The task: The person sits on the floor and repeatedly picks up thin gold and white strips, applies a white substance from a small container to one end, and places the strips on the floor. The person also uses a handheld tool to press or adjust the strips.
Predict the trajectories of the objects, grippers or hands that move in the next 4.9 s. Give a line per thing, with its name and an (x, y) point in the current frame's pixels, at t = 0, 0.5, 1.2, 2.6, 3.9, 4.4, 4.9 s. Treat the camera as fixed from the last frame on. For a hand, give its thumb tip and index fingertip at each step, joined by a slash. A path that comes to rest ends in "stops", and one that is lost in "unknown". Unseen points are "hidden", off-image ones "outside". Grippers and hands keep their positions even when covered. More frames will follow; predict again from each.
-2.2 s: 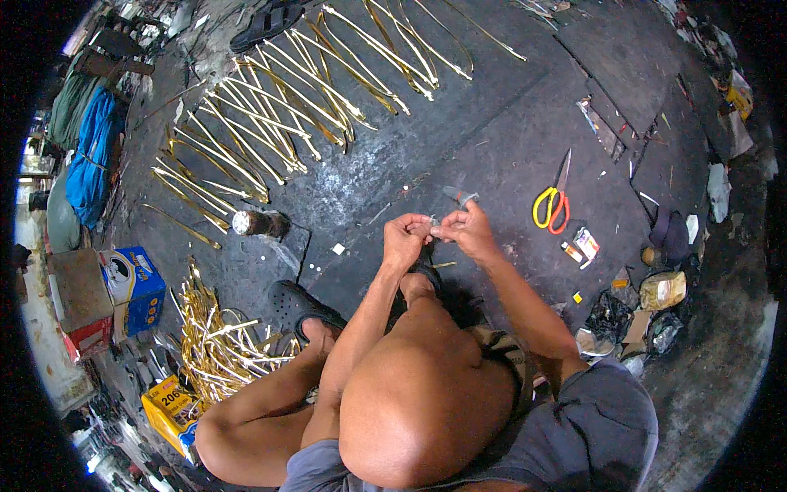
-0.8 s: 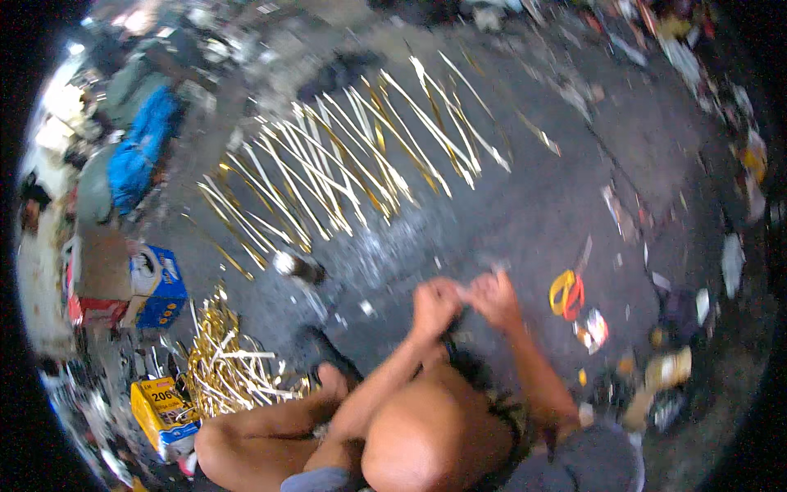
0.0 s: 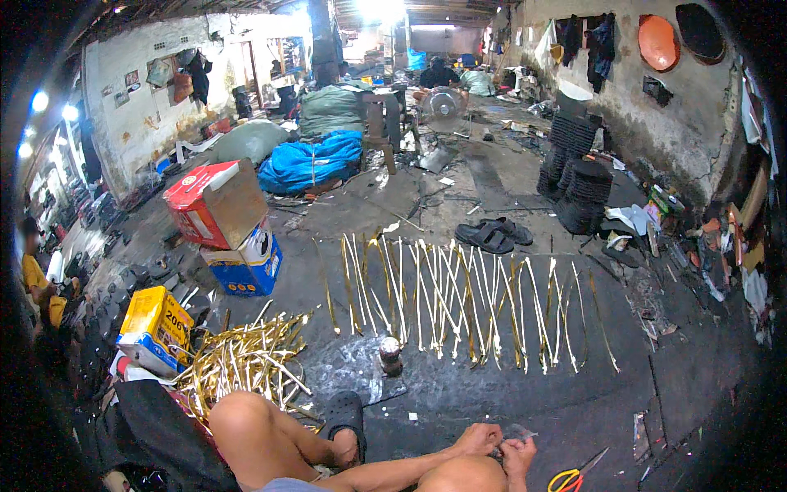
left hand: (496, 440)/(496, 440) (500, 435)/(498, 433) (506, 419)/(513, 410) (524, 429)/(519, 433) (497, 420)/(493, 417) (494, 416)/(489, 414) (488, 416)/(484, 414)
right hand: (501, 443)/(520, 432) (494, 440)/(515, 424) (516, 415)/(537, 411) (524, 427)/(550, 419) unknown

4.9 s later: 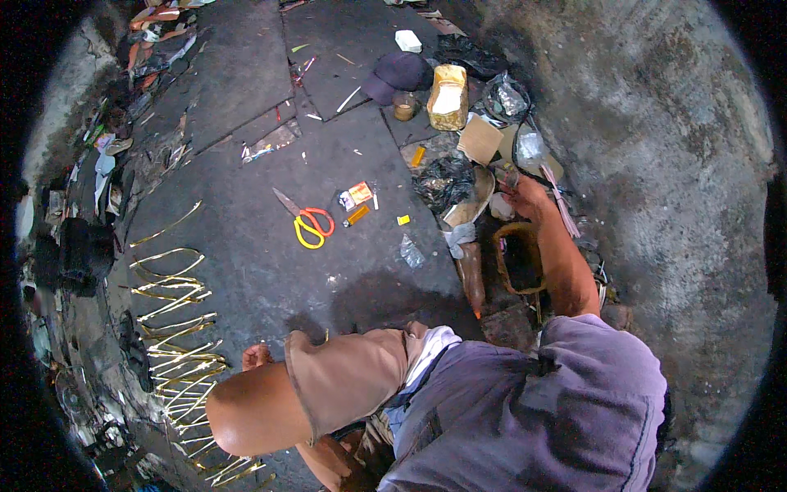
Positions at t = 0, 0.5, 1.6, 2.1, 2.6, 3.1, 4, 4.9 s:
thin gold and white strip: (258, 489) (258, 489) (258, 489) outside outside outside outside (290, 439)
right hand: (509, 171)/(502, 175) (251, 164)/(237, 155) (265, 438)/(269, 438) (258, 428)/(257, 428) outside outside (291, 433)/(284, 438) (250, 416)/(226, 410)

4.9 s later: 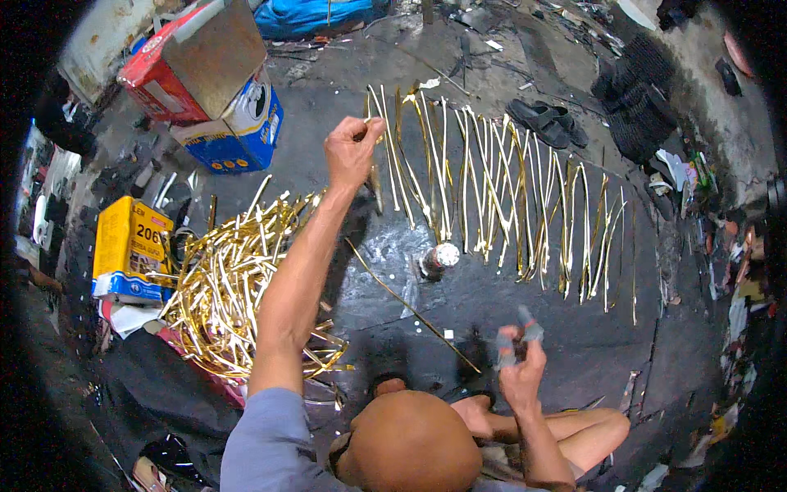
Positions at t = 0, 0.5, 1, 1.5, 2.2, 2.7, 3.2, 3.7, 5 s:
thin gold and white strip: (371, 154) (408, 261) (314, 291) (400, 324) (380, 338) (379, 329) (405, 346) (371, 315) (371, 315)
thin gold and white strip: (375, 166) (441, 291) (512, 369) (512, 369) (512, 369) (512, 369) (512, 369) (507, 360) (405, 316)
left hand: (380, 127)/(374, 133) (381, 245)/(387, 234) (286, 233)/(293, 224) (385, 306)/(378, 297) (366, 319)/(364, 315) (282, 228)/(283, 233) (427, 302)/(428, 298) (428, 317)/(429, 310) (384, 272)/(385, 271)
right hand: (504, 342)/(523, 311) (475, 288)/(489, 274) (550, 335)/(570, 314) (395, 341)/(404, 319) (396, 365)/(408, 354) (469, 410)/(469, 401) (471, 394)/(470, 382) (469, 349)/(478, 331) (433, 332)/(433, 320)

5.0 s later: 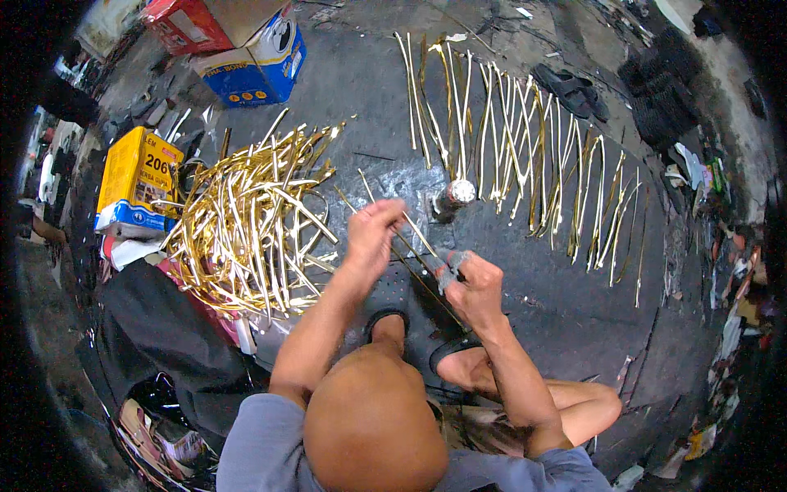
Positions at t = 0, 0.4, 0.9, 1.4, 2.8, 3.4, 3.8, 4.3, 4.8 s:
thin gold and white strip: (421, 236) (402, 243) (413, 258) (409, 264) stops
thin gold and white strip: (409, 91) (409, 91) (409, 91) (401, 76) (333, 200) (484, 245) (437, 258) (415, 251) (388, 239)
left hand: (399, 203)/(400, 203) (336, 152)/(336, 158) (392, 150)/(393, 140) (409, 135)/(411, 129) (355, 280)/(358, 271) (481, 239)/(490, 229) (430, 245)/(431, 243) (407, 242)/(415, 236) (341, 175)/(344, 176)
right hand: (443, 269)/(445, 256) (478, 344)/(479, 336) (468, 347)/(472, 339) (484, 295)/(497, 273) (451, 296)/(449, 268) (525, 252)/(537, 228) (433, 268)/(443, 245) (422, 261)/(430, 247) (439, 296)/(440, 279)

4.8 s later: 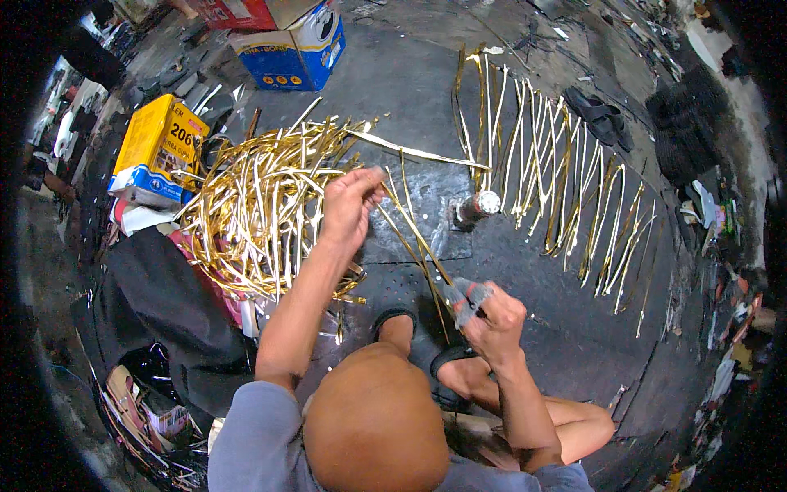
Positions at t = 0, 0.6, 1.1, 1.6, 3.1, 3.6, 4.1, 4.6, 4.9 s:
thin gold and white strip: (416, 240) (420, 257) (421, 254) (418, 253) (397, 231) (395, 273) (406, 294) (438, 268) hidden
left hand: (376, 171)/(378, 173) (341, 135)/(343, 134) (328, 123)/(333, 126) (332, 137)/(337, 140) (430, 247)/(437, 250) (390, 254)/(405, 268) (312, 203)/(336, 217) (413, 186)/(403, 165) (483, 170)/(484, 165)
right hand: (458, 301)/(462, 285) (497, 383)/(505, 377) (507, 395)/(516, 383) (505, 365)/(508, 358) (445, 292)/(446, 267) (455, 355)/(455, 339) (497, 395)/(503, 379) (497, 357)/(508, 338) (503, 354)/(510, 337)

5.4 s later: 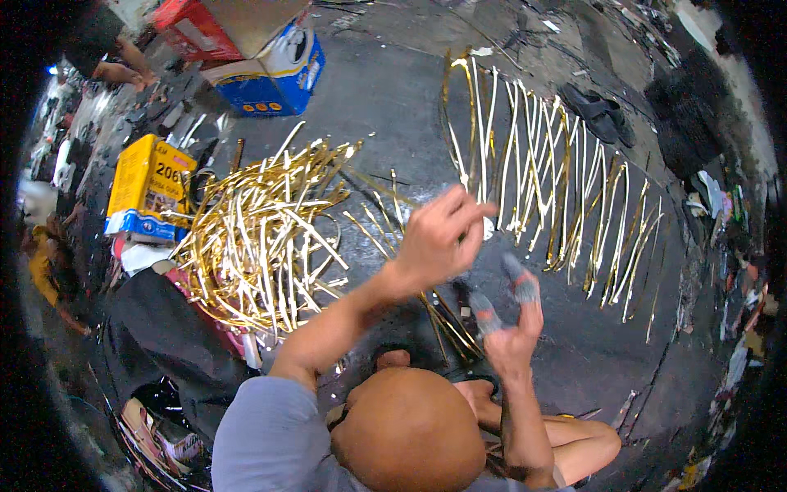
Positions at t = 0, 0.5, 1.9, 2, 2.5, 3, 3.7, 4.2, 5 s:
thin gold and white strip: hidden hidden hidden hidden (433, 310) (413, 259) (155, 361) hidden hidden
thin gold and white strip: (393, 197) (377, 268) (422, 306) (430, 306) (442, 326) hidden hidden hidden hidden
left hand: (474, 222)/(487, 211) (382, 290)/(379, 275) (346, 181)/(345, 186) (365, 190)/(359, 195) (399, 276)/(408, 271) (379, 280)/(379, 266) (123, 340)/(126, 327) (79, 288)/(63, 294) (436, 178)/(440, 174)
right hand: (482, 295)/(505, 268) (396, 319)/(406, 303) (496, 419)/(500, 418) (496, 410)/(502, 406) (504, 394)/(506, 388) (503, 380)/(503, 376) (432, 364)/(438, 357) (444, 363)/(450, 355) (501, 405)/(503, 393)

